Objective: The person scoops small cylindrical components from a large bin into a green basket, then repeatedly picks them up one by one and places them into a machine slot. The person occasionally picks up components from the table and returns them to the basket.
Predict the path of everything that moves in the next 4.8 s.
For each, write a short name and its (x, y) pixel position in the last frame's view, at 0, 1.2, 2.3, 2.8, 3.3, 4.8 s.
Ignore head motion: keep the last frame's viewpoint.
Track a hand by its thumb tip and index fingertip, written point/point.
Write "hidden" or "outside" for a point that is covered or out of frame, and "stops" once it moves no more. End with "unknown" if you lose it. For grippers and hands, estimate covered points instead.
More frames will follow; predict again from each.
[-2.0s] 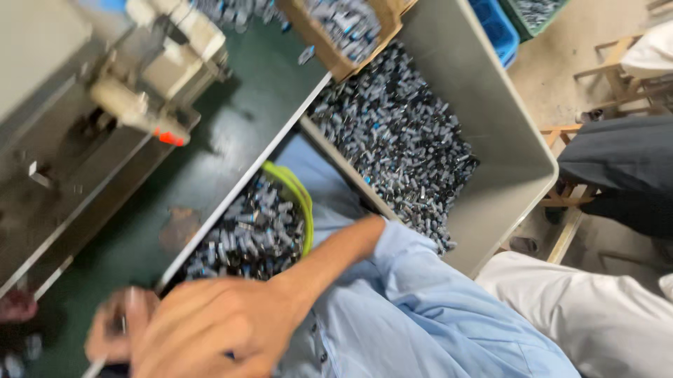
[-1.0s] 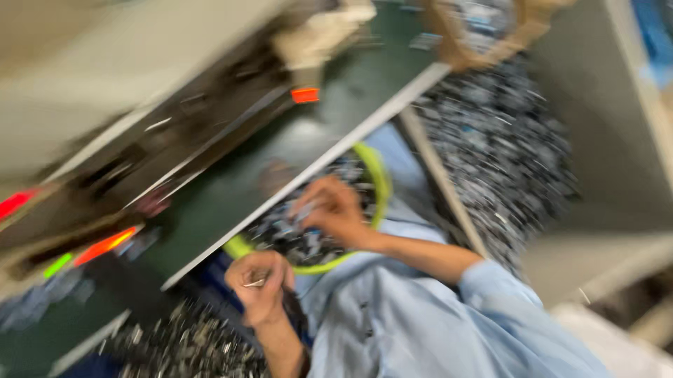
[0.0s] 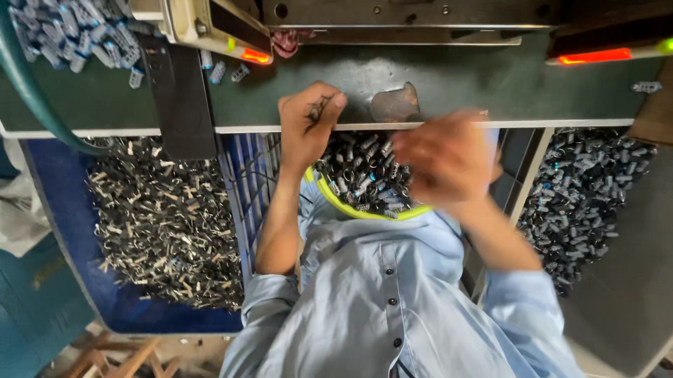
grey cylindrical component with blue cap: hidden hidden (418, 181) (458, 98) hidden hidden
bunch of small black metal clips: (317, 111) (369, 184) hidden hidden (291, 87) (383, 205)
left hand: (343, 95)/(341, 105) (391, 181)/(388, 171) (380, 223)/(382, 211) (294, 97)/(302, 107) (316, 67)/(314, 79) (397, 205)/(397, 194)
right hand: (424, 158)/(406, 157) (425, 161)/(424, 155) (413, 186)/(428, 173) (467, 105)/(483, 101) unknown

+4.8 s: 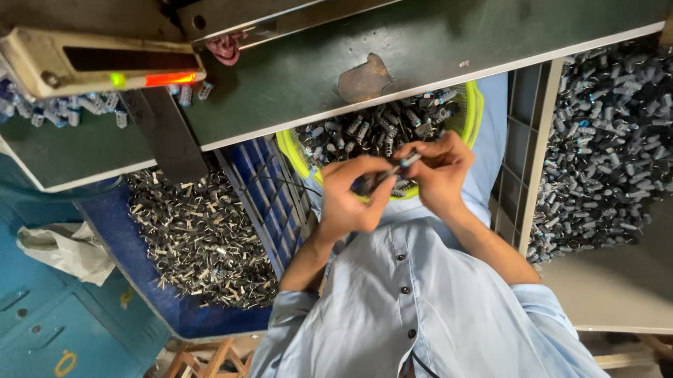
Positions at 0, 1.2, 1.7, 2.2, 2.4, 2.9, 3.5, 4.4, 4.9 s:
grey cylindrical component with blue cap: (408, 160) hidden hidden hidden (349, 56) hidden hidden hidden hidden
grey cylindrical component with blue cap: hidden hidden hidden hidden hidden hidden hidden (401, 150) (394, 27)
bunch of small black metal clips: (368, 184) (288, 99) (290, 100) (287, 99) (278, 104) (335, 153) (343, 161) (358, 176) (310, 127)
left hand: (383, 181)/(380, 169) (321, 80)/(300, 103) (324, 79)/(304, 103) (321, 76)/(306, 96) (310, 81)/(291, 103) (360, 144)/(344, 149) (348, 169)/(346, 167) (378, 171)/(371, 164) (286, 77)/(294, 97)

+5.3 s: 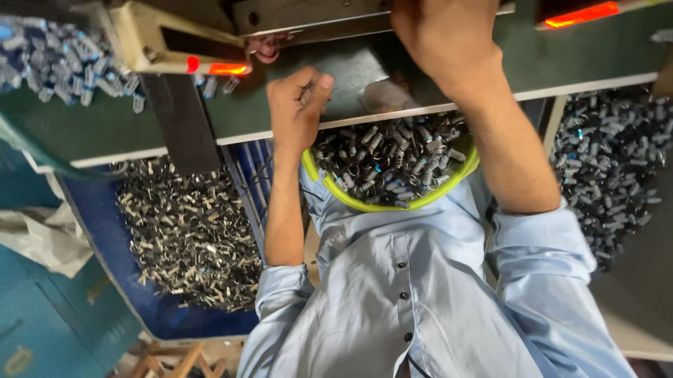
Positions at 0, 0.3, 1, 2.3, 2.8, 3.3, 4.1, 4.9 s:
grey cylindrical component with blue cap: hidden hidden hidden hidden hidden hidden (411, 157) (417, 82)
bunch of small black metal clips: (305, 97) (306, 101) (344, 186) hidden hidden hidden hidden hidden
left hand: (332, 77)/(322, 98) (333, 82)/(322, 100) (367, 170)/(360, 170) (297, 240)/(318, 234) (392, 180)/(388, 166) (431, 163)/(435, 150) (394, 171)/(392, 162) (311, 161)/(324, 159)

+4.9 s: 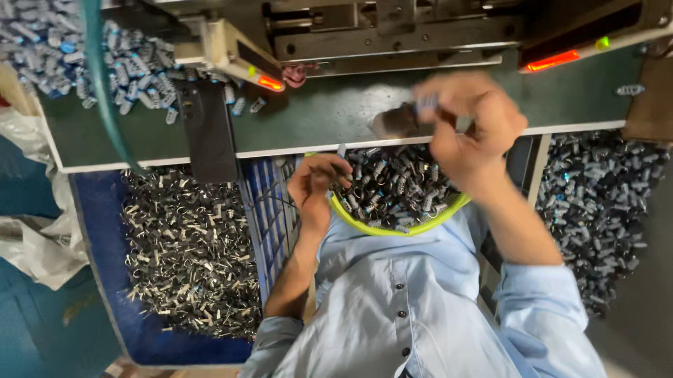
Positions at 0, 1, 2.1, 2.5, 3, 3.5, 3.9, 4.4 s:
grey cylindrical component with blue cap: hidden (390, 177) (398, 9) hidden hidden hidden hidden hidden
grey cylindrical component with blue cap: hidden hidden hidden hidden hidden (395, 192) (398, 191) (404, 181)
left hand: (324, 174)/(335, 174) (378, 185)/(372, 176) (328, 107)/(331, 123) (335, 115)/(333, 128) (338, 194)/(333, 188) (374, 200)/(379, 193) (384, 228)/(382, 212) (338, 161)/(350, 170)
right hand: (430, 111)/(449, 103) (395, 181)/(402, 171) (434, 46)/(414, 39) (380, 183)/(366, 173) (360, 197)/(360, 186) (397, 199)/(408, 186) (405, 183)/(412, 180) (400, 184)/(421, 171)

